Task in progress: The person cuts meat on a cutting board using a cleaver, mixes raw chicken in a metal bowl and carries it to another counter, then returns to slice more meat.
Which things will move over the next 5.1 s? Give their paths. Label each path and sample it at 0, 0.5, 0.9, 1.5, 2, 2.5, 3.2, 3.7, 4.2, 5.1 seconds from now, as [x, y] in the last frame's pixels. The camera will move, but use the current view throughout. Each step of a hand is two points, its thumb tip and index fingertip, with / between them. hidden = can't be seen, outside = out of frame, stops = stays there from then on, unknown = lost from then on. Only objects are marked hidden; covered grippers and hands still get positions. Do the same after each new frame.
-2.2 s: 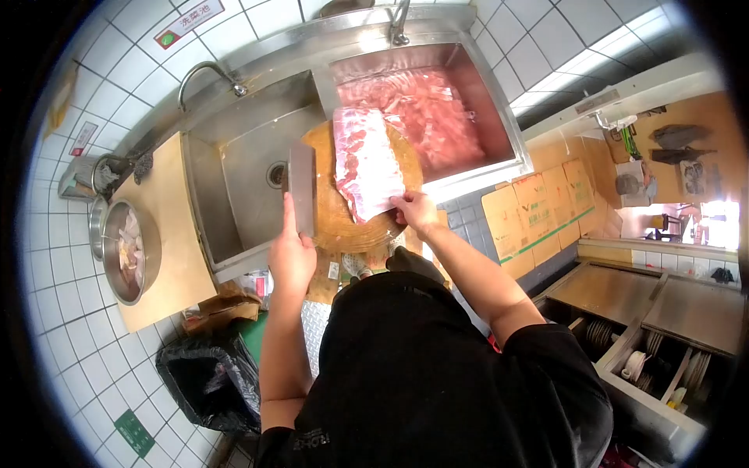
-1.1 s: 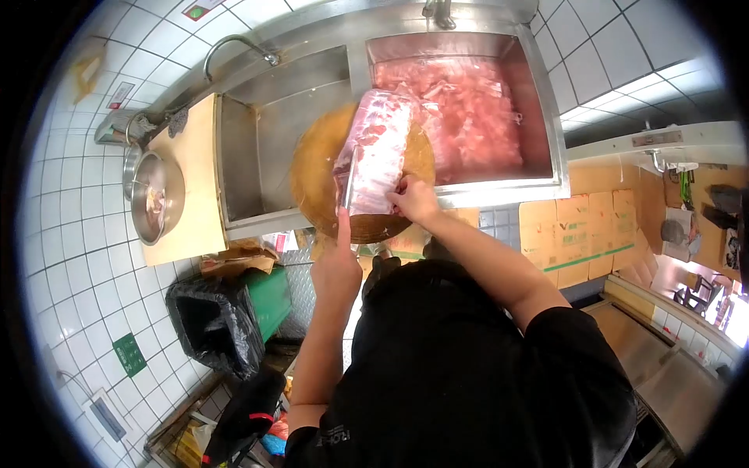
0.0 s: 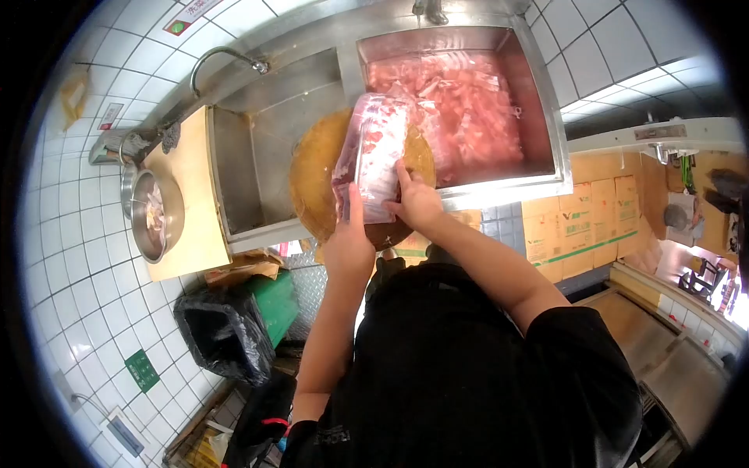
steel cleaver: [358, 161] [357, 182] [361, 129] [366, 91] [370, 93] [347, 210] [346, 242] [346, 242] [350, 237] [347, 229]
rack of raw pork ribs: [373, 158] [372, 159] [376, 147] [382, 142] [383, 147] [373, 157] [372, 163] stops
left hand: [357, 229]/[350, 186] [356, 257]/[348, 211] [358, 197]/[353, 154] [364, 153]/[356, 114] [365, 151]/[361, 109] [346, 288]/[336, 242] [347, 306]/[337, 274] [347, 307]/[336, 274] [354, 313]/[348, 271] [349, 298]/[340, 261]
right hand: [388, 206]/[402, 162] [407, 120]/[422, 118] [395, 103]/[398, 92] [394, 104]/[395, 83] [393, 106]/[398, 83] [393, 104]/[398, 85] [399, 197]/[405, 194] [403, 193]/[404, 191] [409, 201]/[414, 198] [395, 216]/[399, 209]

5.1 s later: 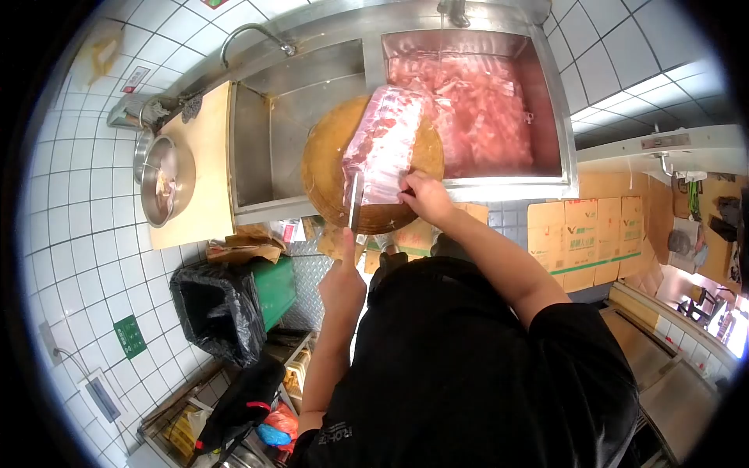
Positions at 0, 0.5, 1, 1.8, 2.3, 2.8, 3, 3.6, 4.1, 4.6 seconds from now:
steel cleaver: [356, 201] [360, 196] [342, 210] [355, 196] [341, 147] [352, 188] [346, 189] [362, 163] [369, 153] [358, 163]
left hand: [349, 270]/[345, 231] [350, 266]/[350, 224] [329, 257]/[319, 216] [349, 267]/[343, 222] [353, 233]/[332, 189] [347, 239]/[333, 194] [330, 237]/[324, 193] [354, 232]/[348, 187] [361, 215]/[357, 173] [344, 212]/[341, 168]
right hand: [403, 196]/[407, 189] [402, 196]/[408, 191] [395, 203]/[395, 197] [413, 203]/[403, 194] [416, 202]/[408, 196] [406, 201]/[401, 196] [408, 198]/[403, 192] [418, 205]/[407, 195] [417, 201]/[407, 191] [406, 197]/[400, 188]

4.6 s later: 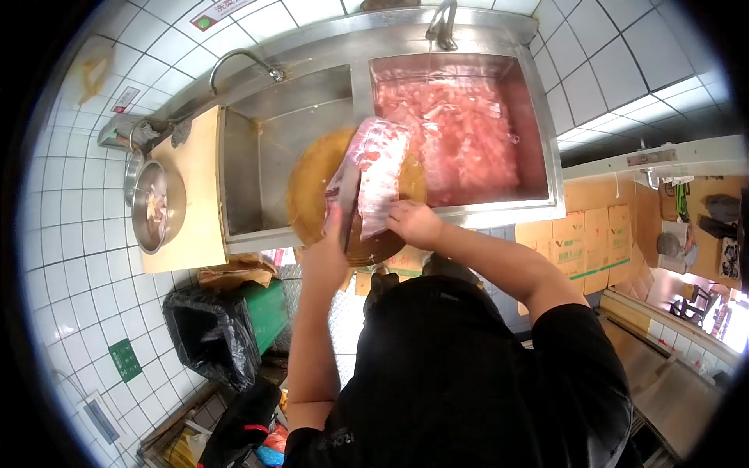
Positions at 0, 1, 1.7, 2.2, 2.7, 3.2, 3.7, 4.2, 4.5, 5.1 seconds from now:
steel cleaver: [349, 199] [358, 201] [363, 183] [348, 209] [364, 162] [373, 154] [369, 167] [359, 203] [364, 186] [378, 162]
rack of raw pork ribs: [377, 173] [384, 190] [386, 189] [390, 186] [390, 189] [391, 186] [391, 187] [392, 193] [396, 192] [398, 188]
left hand: [336, 248]/[333, 204] [348, 269]/[346, 232] [356, 251]/[351, 204] [331, 256]/[329, 216] [351, 230]/[347, 183] [360, 220]/[357, 173] [357, 225]/[353, 178] [339, 254]/[340, 209] [343, 243]/[347, 200] [356, 218]/[359, 180]
right hand: [396, 229]/[390, 220] [401, 256]/[398, 251] [402, 253]/[398, 248] [414, 257]/[405, 248] [404, 223]/[396, 206] [404, 222]/[396, 205] [405, 157]/[417, 150] [403, 158]/[407, 155] [411, 157]/[416, 148] [414, 146]/[417, 135]

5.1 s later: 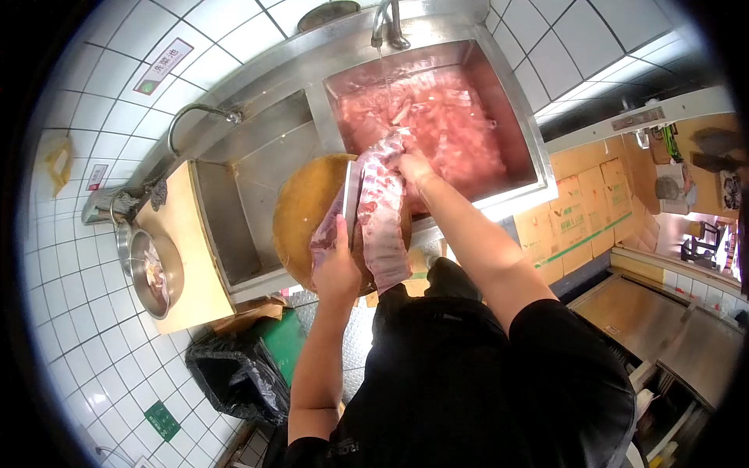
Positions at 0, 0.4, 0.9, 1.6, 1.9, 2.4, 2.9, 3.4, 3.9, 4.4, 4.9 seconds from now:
steel cleaver: [352, 194] [362, 150] [338, 184] [293, 204] [304, 210] [304, 227] [412, 242] [413, 244] [376, 258] [406, 267] [427, 243]
rack of raw pork ribs: [380, 211] [383, 206] [395, 209] [353, 221] [359, 220] [373, 210] [375, 208] [376, 204] [371, 210] [374, 216] [369, 211]
left hand: [344, 256]/[338, 217] [355, 221]/[349, 173] [342, 235]/[324, 194] [300, 249]/[278, 213] [315, 263]/[293, 225] [311, 279]/[290, 243] [371, 291]/[385, 255] [371, 293]/[388, 253] [336, 308]/[351, 274] [346, 308]/[378, 282] [373, 283]/[401, 257]
right hand: [388, 164]/[388, 151] [385, 169]/[381, 150] [412, 173]/[415, 148] [374, 217]/[390, 192] [396, 260]/[407, 258] [428, 223]/[430, 220] [425, 233]/[432, 228] [422, 232]/[427, 229] [407, 248]/[414, 246] [408, 252]/[421, 249] [405, 250]/[417, 244]

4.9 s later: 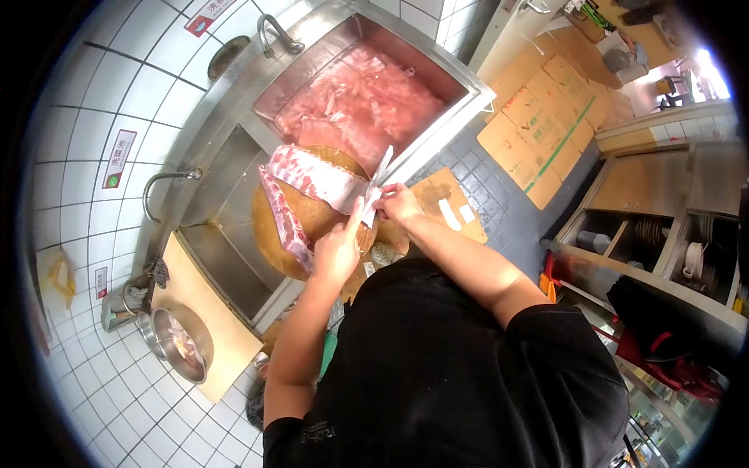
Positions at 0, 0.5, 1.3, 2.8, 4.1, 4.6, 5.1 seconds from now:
steel cleaver: [378, 178] [346, 232] [371, 169] [357, 159] [325, 183] [344, 156] [279, 186]
rack of raw pork ribs: [320, 179] [321, 177] [315, 171] [296, 160] stops
small cut rib piece: [371, 208] [399, 149] hidden hidden hidden hidden hidden
small cut rib piece: hidden hidden hidden hidden [335, 184] [341, 183] [352, 137]
left hand: [350, 238]/[359, 199] [323, 290]/[328, 257] [338, 228]/[351, 190] [326, 216]/[336, 180] [295, 241]/[305, 208] [313, 208]/[325, 174] [283, 240]/[263, 212]
right hand: [373, 203]/[382, 194] [406, 138]/[411, 140] [366, 194]/[379, 188] [354, 189]/[370, 175] [356, 171]/[360, 169] [341, 209]/[336, 198] [352, 156]/[352, 139]

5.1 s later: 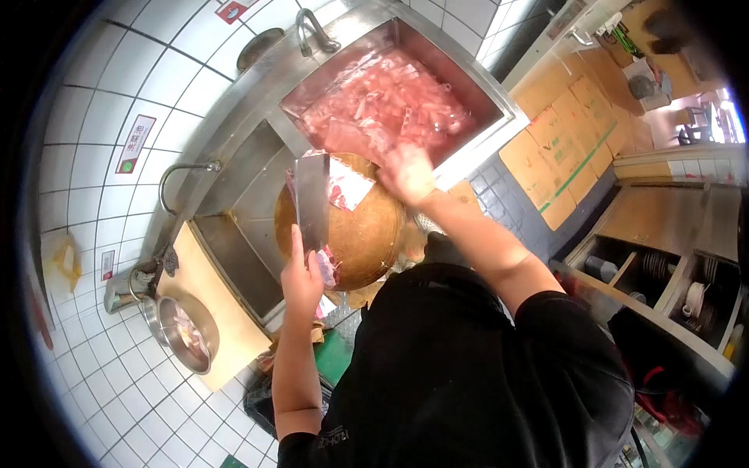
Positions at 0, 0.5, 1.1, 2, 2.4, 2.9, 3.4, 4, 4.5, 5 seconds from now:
steel cleaver: [312, 199] [302, 224] [361, 205] [378, 175] [338, 192] [366, 198] [370, 172] [317, 201] [323, 207] [371, 194]
rack of raw pork ribs: [338, 181] [323, 175] [348, 192] [348, 192] [348, 192] [341, 190] [331, 188] [340, 193] [357, 198] [358, 197]
small cut rib piece: hidden hidden hidden [385, 202] [428, 136] [421, 114] stops
left hand: [312, 254]/[294, 225] [314, 275]/[289, 251] [354, 265]/[347, 231] [364, 227]/[362, 192] [336, 248]/[323, 217] [333, 261]/[346, 225] [345, 224]/[351, 187] [322, 254]/[303, 224] [327, 261]/[310, 233] [369, 258]/[358, 215]
right hand: [387, 172]/[388, 155] [350, 203]/[344, 190] [412, 199]/[411, 188] [387, 197]/[399, 191] [421, 140]/[424, 137] [381, 189]/[389, 182] [367, 195]/[379, 191] [353, 195]/[368, 171] [375, 193]/[377, 185] [393, 178]/[395, 173]

